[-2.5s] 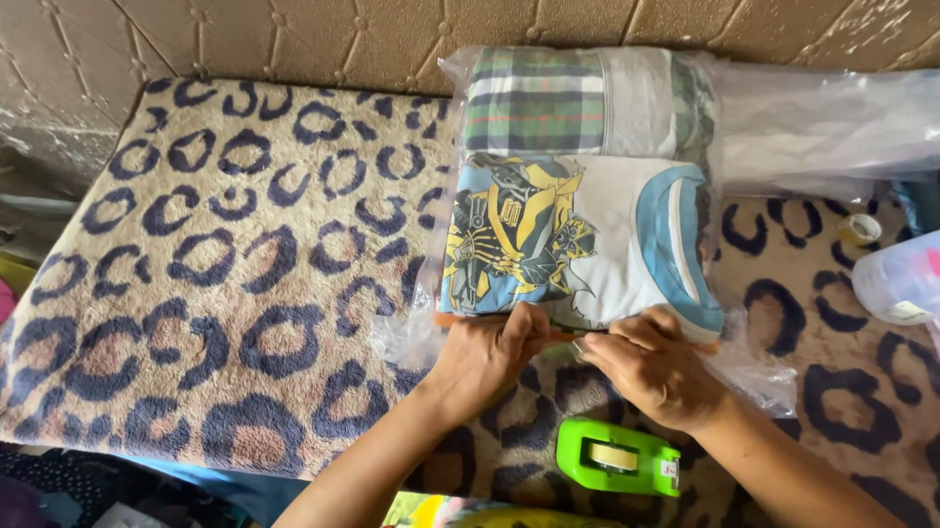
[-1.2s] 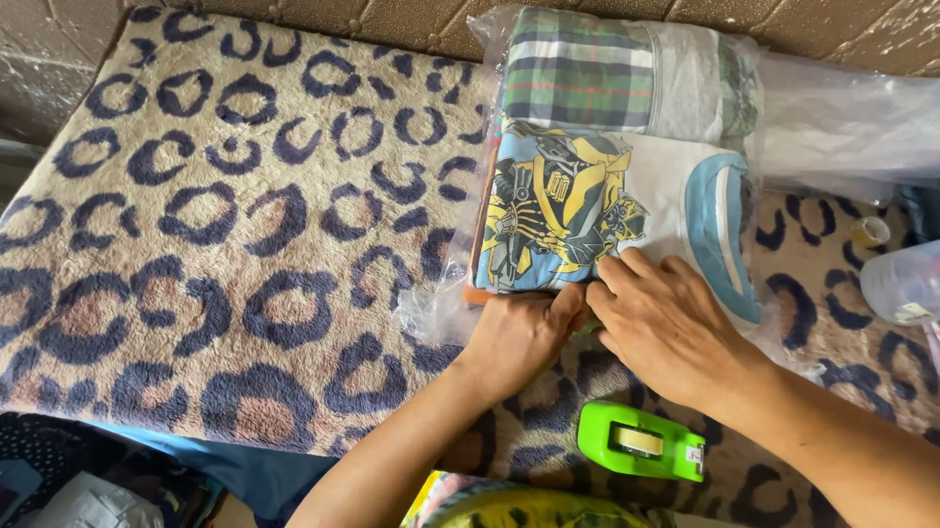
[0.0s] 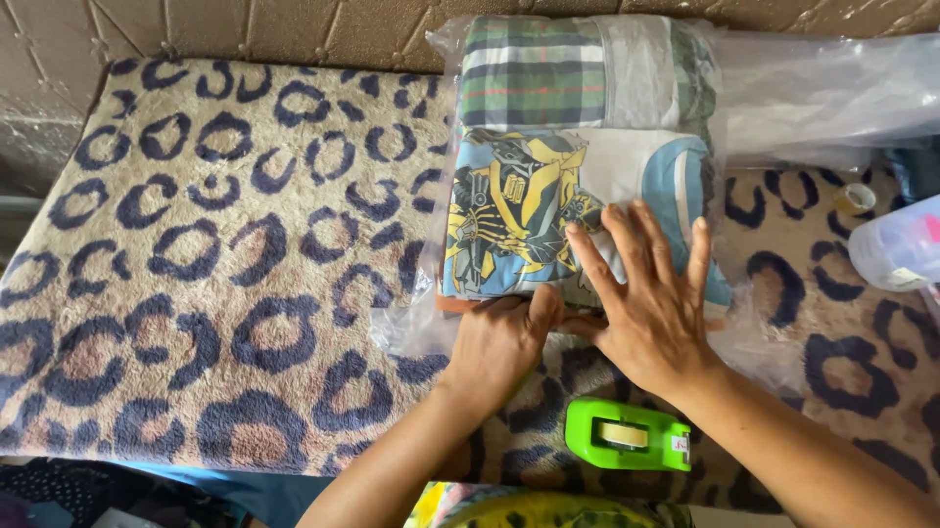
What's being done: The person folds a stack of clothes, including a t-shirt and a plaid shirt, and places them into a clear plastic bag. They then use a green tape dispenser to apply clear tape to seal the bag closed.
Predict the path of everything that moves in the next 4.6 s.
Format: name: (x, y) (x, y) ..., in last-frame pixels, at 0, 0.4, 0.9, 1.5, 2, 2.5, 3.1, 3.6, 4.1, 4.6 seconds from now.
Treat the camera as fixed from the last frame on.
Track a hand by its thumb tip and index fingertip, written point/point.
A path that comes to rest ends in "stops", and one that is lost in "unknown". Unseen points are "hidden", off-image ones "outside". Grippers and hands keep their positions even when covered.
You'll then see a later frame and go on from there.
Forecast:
clear plastic bag of folded clothes: (583, 176) (598, 173) (606, 174) (600, 189) stops
left hand: (540, 306)/(544, 312) (501, 306)/(449, 291) (588, 309)/(595, 201) (647, 470)/(662, 378) (637, 461)/(646, 408) (636, 462)/(645, 414) (634, 463)/(642, 413) (634, 464)/(640, 399) stops
right hand: (549, 318)/(574, 229) (564, 329)/(579, 223) (561, 320)/(604, 229) (678, 447)/(664, 420) (680, 443)/(690, 447) (706, 455)/(711, 468) (696, 435)/(686, 435) (801, 449)/(842, 478) outside (692, 450)/(672, 423)

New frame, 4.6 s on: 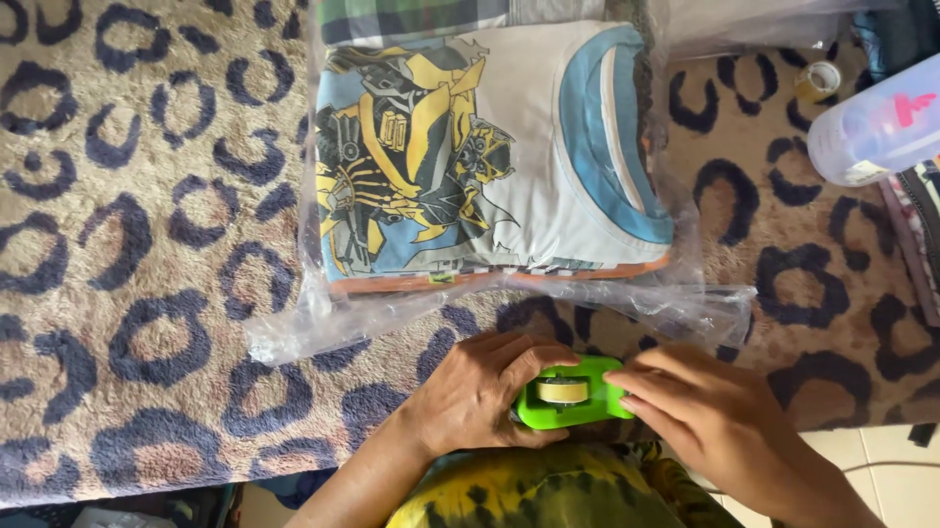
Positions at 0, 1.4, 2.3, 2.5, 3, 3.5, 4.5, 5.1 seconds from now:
clear plastic bag of folded clothes: (491, 135) (491, 135) (491, 135) (491, 135) (491, 135) (496, 106) (492, 92) (492, 92)
strip of clear tape: hidden (656, 410) (529, 337) (546, 353) (528, 337) (504, 275) hidden hidden
left hand: (570, 427)/(572, 362) (572, 448)/(577, 361) (521, 341)/(514, 333) (518, 356)/(512, 347) (504, 322)/(493, 320) (479, 259)/(469, 277) (487, 261)/(438, 146) (535, 253)/(497, 149)
right hand: (633, 406)/(613, 380) (684, 414)/(687, 415) (556, 352)/(542, 331) (570, 362)/(561, 311) (548, 328)/(555, 334) (523, 265)/(542, 282) (531, 254)/(518, 154) (520, 243)/(510, 165)

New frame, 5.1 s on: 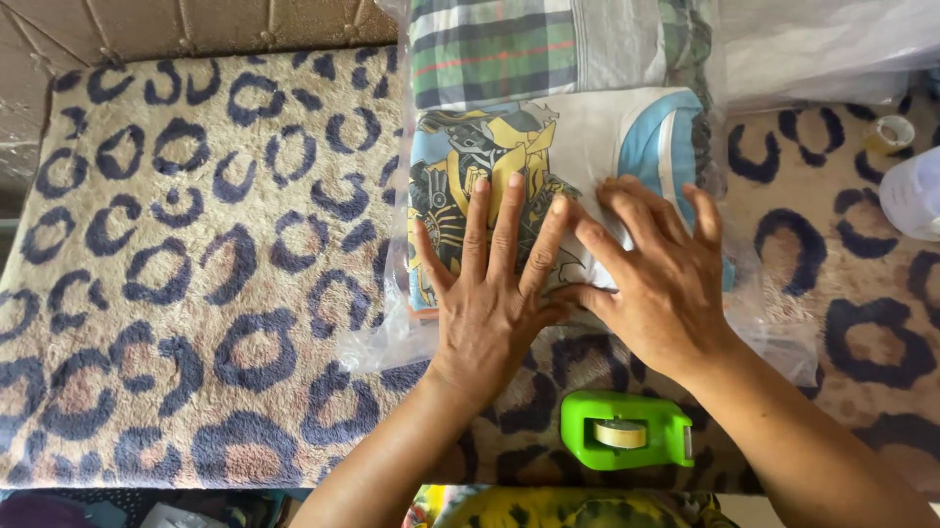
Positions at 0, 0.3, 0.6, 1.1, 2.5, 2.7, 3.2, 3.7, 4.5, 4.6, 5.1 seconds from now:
clear plastic bag of folded clothes: (561, 155) (562, 158) (566, 166) (574, 151) (569, 150) (566, 145) (574, 138) (577, 143) stops
left hand: (593, 296)/(563, 203) (550, 350)/(549, 284) (594, 316)/(572, 225) (426, 342)/(418, 324) (455, 330)/(426, 329) (421, 325)/(395, 305) (379, 315)/(363, 288) (704, 327)/(713, 316) (720, 327)/(718, 331) (720, 331)/(714, 334) (713, 329)/(718, 332)
right hand: (578, 286)/(573, 216) (587, 325)/(618, 261) (576, 324)/(580, 252) (728, 349)/(739, 338) (688, 335)/(697, 335) (709, 325)/(719, 325) (704, 325)/(704, 315) (706, 328)/(723, 334) (733, 297)/(739, 306) (737, 300)/(734, 306) (755, 302)/(785, 293)

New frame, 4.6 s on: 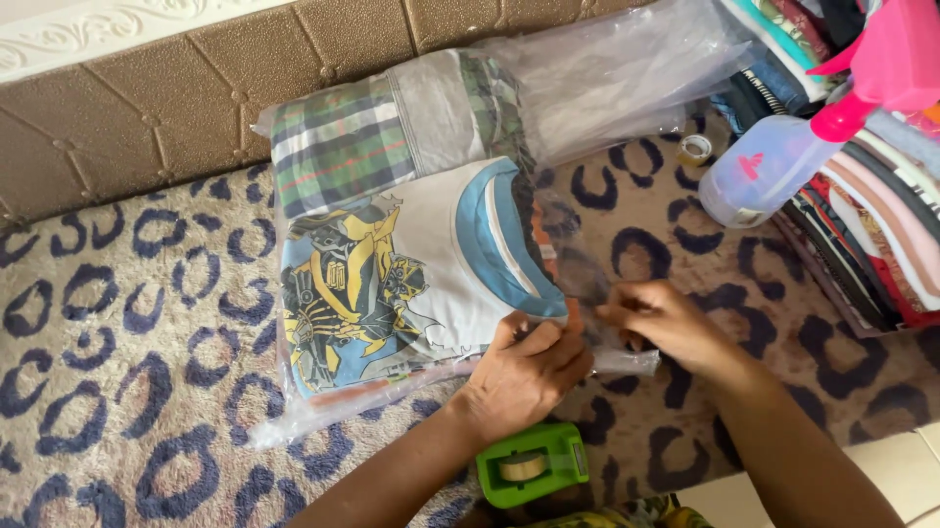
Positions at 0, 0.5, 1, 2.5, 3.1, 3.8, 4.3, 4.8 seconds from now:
left hand: (574, 352)/(572, 355) (570, 351)/(575, 352) (575, 351)/(567, 357) (577, 353)/(574, 350) (577, 349)/(572, 356) (581, 340)/(556, 371) (575, 319)/(576, 351) (577, 311)/(569, 336)
right hand: (610, 315)/(610, 320) (623, 314)/(644, 300) (648, 349)/(649, 358) (628, 276)/(624, 247) (605, 364)/(598, 277) (605, 385)/(595, 385) (599, 378)/(617, 385) (556, 384)/(580, 398)

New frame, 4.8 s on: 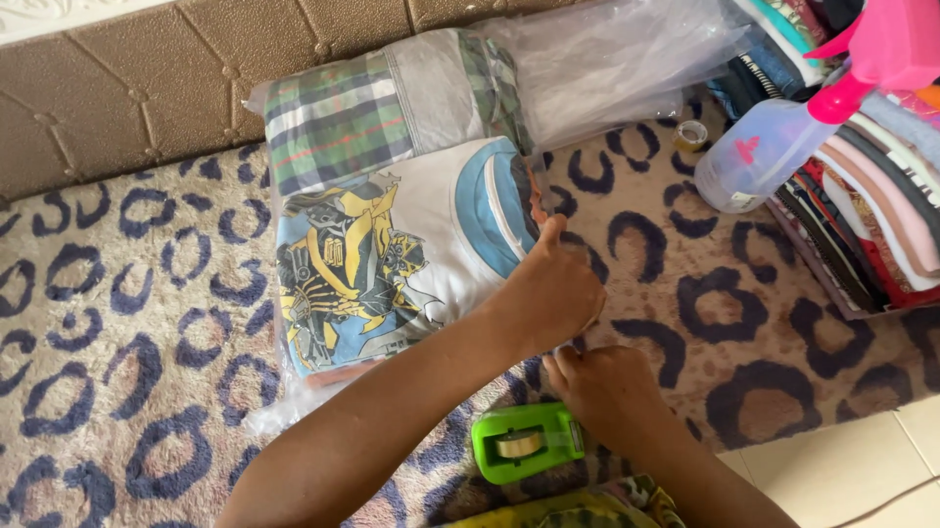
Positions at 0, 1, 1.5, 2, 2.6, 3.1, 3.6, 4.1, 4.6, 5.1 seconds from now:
left hand: (571, 288)/(563, 313) (584, 315)/(584, 312) (555, 354)/(560, 354) (558, 370)/(554, 381) (561, 381)/(556, 388) (560, 363)/(555, 371) (519, 356)/(551, 334) (543, 387)/(561, 370) (549, 374)/(551, 378) (550, 372)/(553, 374)
right hand: (549, 361)/(573, 375) (611, 369)/(618, 367) (636, 355)/(639, 330) (618, 346)/(612, 325) (562, 347)/(565, 335) (566, 372)/(554, 348) (556, 365)/(548, 358) (586, 346)/(570, 332) (640, 359)/(633, 346) (647, 349)/(648, 342)

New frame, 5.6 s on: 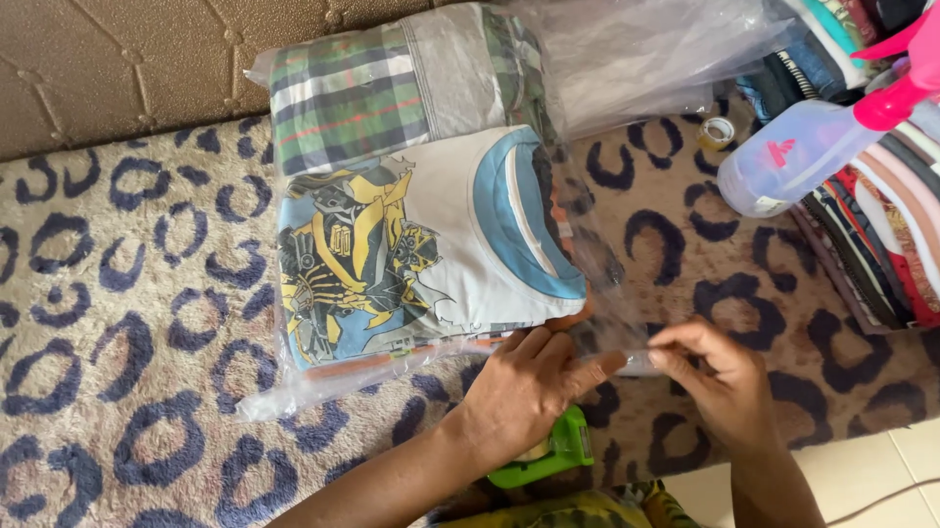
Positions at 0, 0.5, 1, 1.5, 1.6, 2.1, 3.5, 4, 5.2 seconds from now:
left hand: (573, 375)/(618, 352) (602, 362)/(601, 372) (593, 351)/(598, 349) (592, 349)/(587, 358) (593, 351)/(586, 358) (600, 345)/(593, 359) (614, 336)/(648, 305) (588, 289)/(584, 310) (554, 364)/(573, 351)
right hand: (655, 354)/(652, 347) (655, 361)/(655, 332) (639, 336)/(644, 355) (637, 343)/(644, 356) (655, 321)/(656, 327) (640, 297)/(644, 303) (637, 325)/(644, 335) (603, 353)/(623, 374) (581, 321)/(577, 318)

